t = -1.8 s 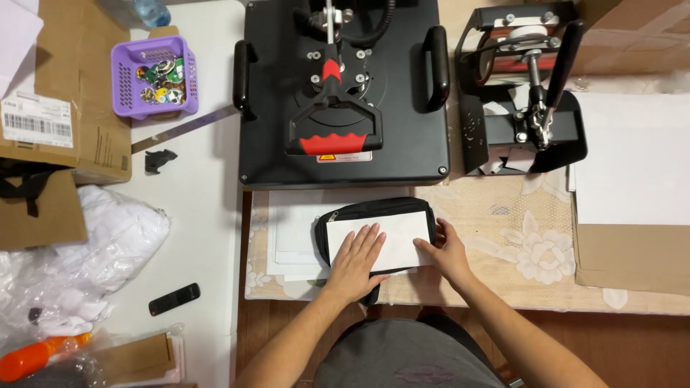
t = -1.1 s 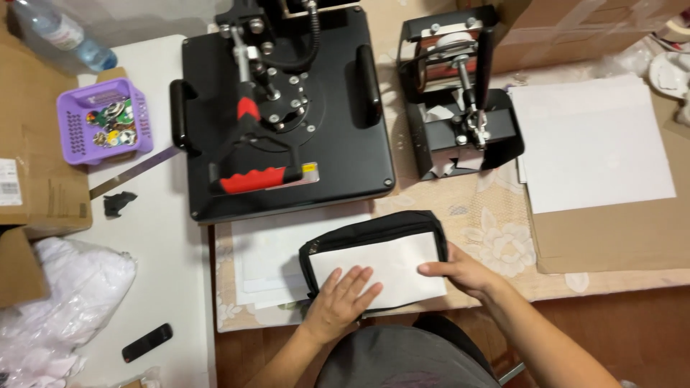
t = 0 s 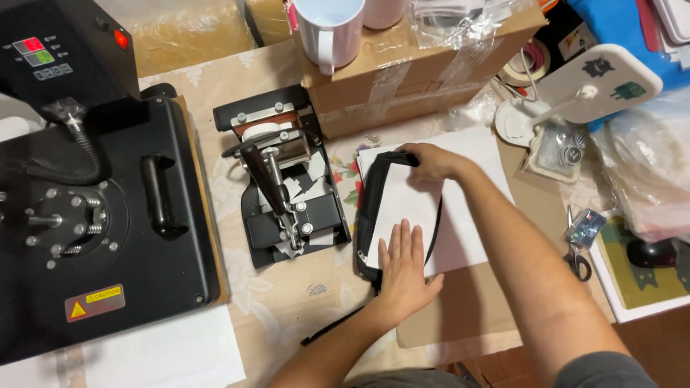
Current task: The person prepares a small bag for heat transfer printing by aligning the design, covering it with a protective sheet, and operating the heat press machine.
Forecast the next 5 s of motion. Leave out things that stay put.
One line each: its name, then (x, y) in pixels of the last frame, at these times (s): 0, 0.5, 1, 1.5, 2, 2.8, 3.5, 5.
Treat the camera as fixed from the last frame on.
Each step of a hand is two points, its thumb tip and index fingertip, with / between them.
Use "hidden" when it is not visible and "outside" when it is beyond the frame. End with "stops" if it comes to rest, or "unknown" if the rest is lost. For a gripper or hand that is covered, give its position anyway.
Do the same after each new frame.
small shiny blue packet: (585, 227) (585, 227) (585, 227) (585, 227) (585, 227) (585, 227) (583, 221) (404, 210)
left hand: (440, 277)/(418, 228) (420, 267)/(411, 235) (414, 264)/(412, 234) (415, 265)/(411, 235) (413, 266)/(408, 237) (413, 278)/(410, 233) (407, 263)/(410, 233) (399, 279)/(382, 236)
right hand: (412, 185)/(396, 155) (406, 216)/(399, 198) (402, 205)/(405, 180) (404, 210)/(404, 186) (405, 223)/(404, 203) (545, 224)/(567, 214) (561, 221)/(593, 227) (425, 238)/(430, 237)

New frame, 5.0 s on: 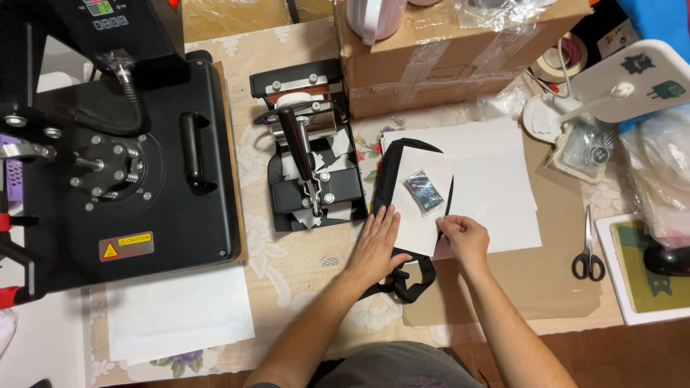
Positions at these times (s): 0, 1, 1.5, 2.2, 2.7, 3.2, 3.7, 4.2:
left hand: (411, 258)/(398, 215) (411, 258)/(401, 216) (409, 260)/(398, 218) (423, 256)/(421, 221) (419, 255)/(420, 221) (422, 256)/(421, 220) (416, 254)/(413, 222) (386, 261)/(381, 255)
right hand: (441, 222)/(446, 222) (443, 219)/(442, 224) (440, 221)/(441, 225) (436, 219)/(455, 214) (441, 220)/(455, 212) (436, 240)/(448, 230) (473, 257)/(478, 254) (395, 245)/(394, 229)

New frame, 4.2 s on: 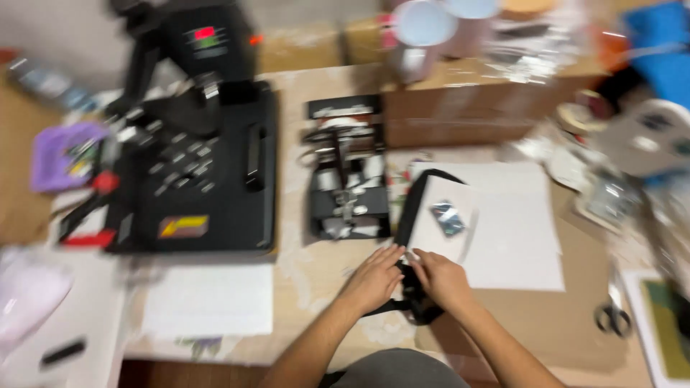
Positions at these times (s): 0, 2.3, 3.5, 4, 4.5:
small black bag with white panel: (437, 224) (417, 227) stops
black heat press top plate with red-grip lever: (185, 167) (204, 170) (218, 162) (209, 166) (200, 171)
left hand: (404, 278)/(400, 273) outside (132, 156)/(120, 134) unknown
right hand: (414, 264)/(415, 250) (129, 233)/(90, 203) (109, 234)/(103, 199) unknown

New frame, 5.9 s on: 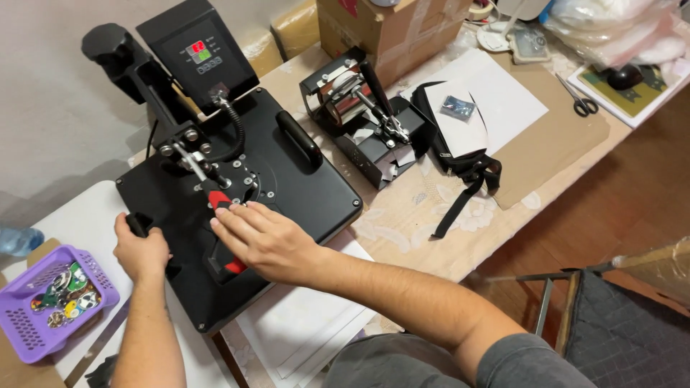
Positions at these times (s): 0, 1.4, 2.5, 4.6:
left hand: (147, 235)/(122, 213) (147, 228)/(115, 219) outside outside
right hand: (235, 238)/(215, 224) (224, 248)/(208, 230) unknown

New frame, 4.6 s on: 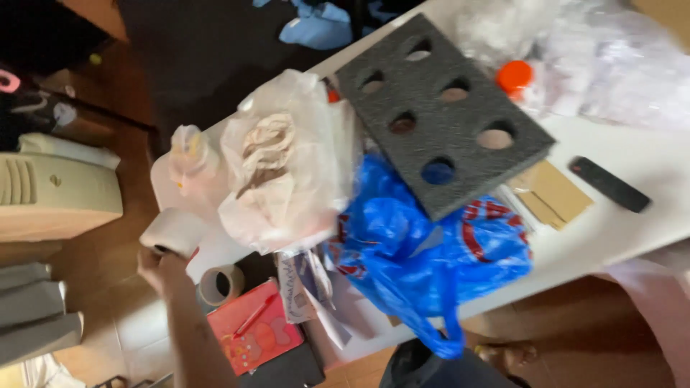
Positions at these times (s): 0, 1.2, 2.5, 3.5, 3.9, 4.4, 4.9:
white tape roll: (170, 235) outside outside stops
left hand: (172, 241)/(164, 236) outside outside outside outside outside outside

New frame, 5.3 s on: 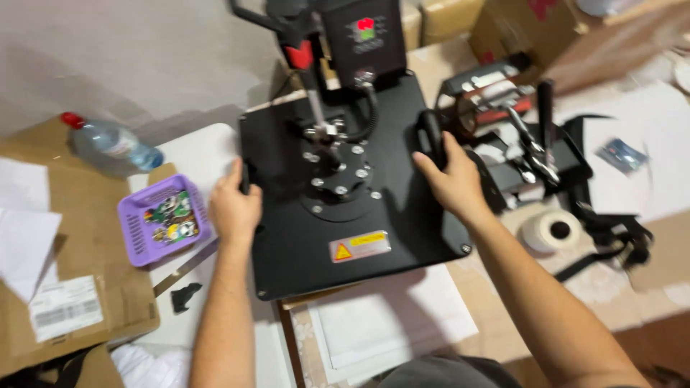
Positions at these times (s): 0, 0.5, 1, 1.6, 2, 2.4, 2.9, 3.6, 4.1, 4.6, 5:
black heat press top plate with red-grip lever: (345, 181) (271, 192) (218, 164) (224, 160) stops
brown protective sheet: hidden (384, 190) (384, 190) (384, 190) (350, 207) (346, 211) (372, 213) outside outside outside outside
left hand: (252, 188)/(238, 162) (139, 279)/(128, 275) (243, 323)/(238, 319) (257, 240)/(255, 240) (255, 222)/(249, 224) (255, 221)/(250, 222) (268, 258)/(265, 256) outside outside outside/(266, 376) (269, 301)/(274, 291)
right hand: (412, 159)/(444, 135) (323, 207)/(360, 198) (185, 218)/(245, 210) (330, 191)/(329, 187) (427, 167)/(436, 157) (428, 158)/(429, 159) (446, 160)/(449, 159) (172, 324)/(175, 324) (172, 385)/(154, 358) (386, 232)/(383, 225) (408, 200)/(409, 204)

